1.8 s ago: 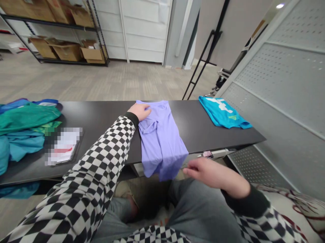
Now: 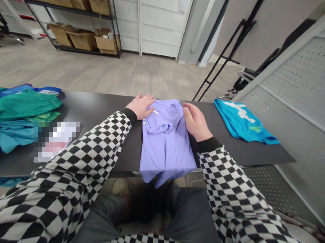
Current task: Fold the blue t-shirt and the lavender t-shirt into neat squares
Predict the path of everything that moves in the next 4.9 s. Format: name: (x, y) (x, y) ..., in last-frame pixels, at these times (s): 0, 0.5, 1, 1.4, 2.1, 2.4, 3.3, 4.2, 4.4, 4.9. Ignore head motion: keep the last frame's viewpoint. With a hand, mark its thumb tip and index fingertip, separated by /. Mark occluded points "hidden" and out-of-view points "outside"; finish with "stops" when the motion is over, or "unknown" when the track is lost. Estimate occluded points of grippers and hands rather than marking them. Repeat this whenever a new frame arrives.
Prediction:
lavender t-shirt: (167, 140) (166, 142) (166, 141) (165, 143) (166, 140) (166, 143) (170, 188) (176, 149) (169, 131) (165, 129)
left hand: (154, 109)/(156, 100) (173, 134)/(178, 126) (169, 137)/(175, 122) (169, 139)/(174, 123) (153, 186)/(150, 175) (153, 187)/(152, 178) outside/(149, 233) (146, 148)/(153, 145) (153, 99)/(152, 107) (147, 98)/(143, 96)
right hand: (184, 108)/(181, 104) (180, 183)/(181, 183) (185, 184)/(186, 186) (185, 182)/(184, 179) (174, 186)/(171, 175) (173, 193)/(169, 181) outside (213, 145)/(207, 140) (187, 100)/(184, 105) (177, 100)/(178, 99)

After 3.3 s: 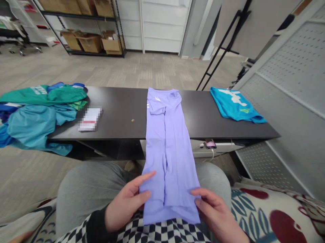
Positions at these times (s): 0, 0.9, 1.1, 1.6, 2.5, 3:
lavender t-shirt: (169, 148) (170, 115) (167, 110) (166, 115) (167, 110) (164, 108)
left hand: (151, 196)/(154, 173) (150, 113)/(155, 112) (155, 86)/(154, 93) (151, 89)/(147, 88) (164, 98)/(160, 92) (160, 135)/(158, 119)
right hand: (195, 200)/(191, 195) (195, 111)/(192, 110) (180, 85)/(179, 91) (176, 89)/(177, 89) (165, 98)/(166, 93) (166, 129)/(164, 116)

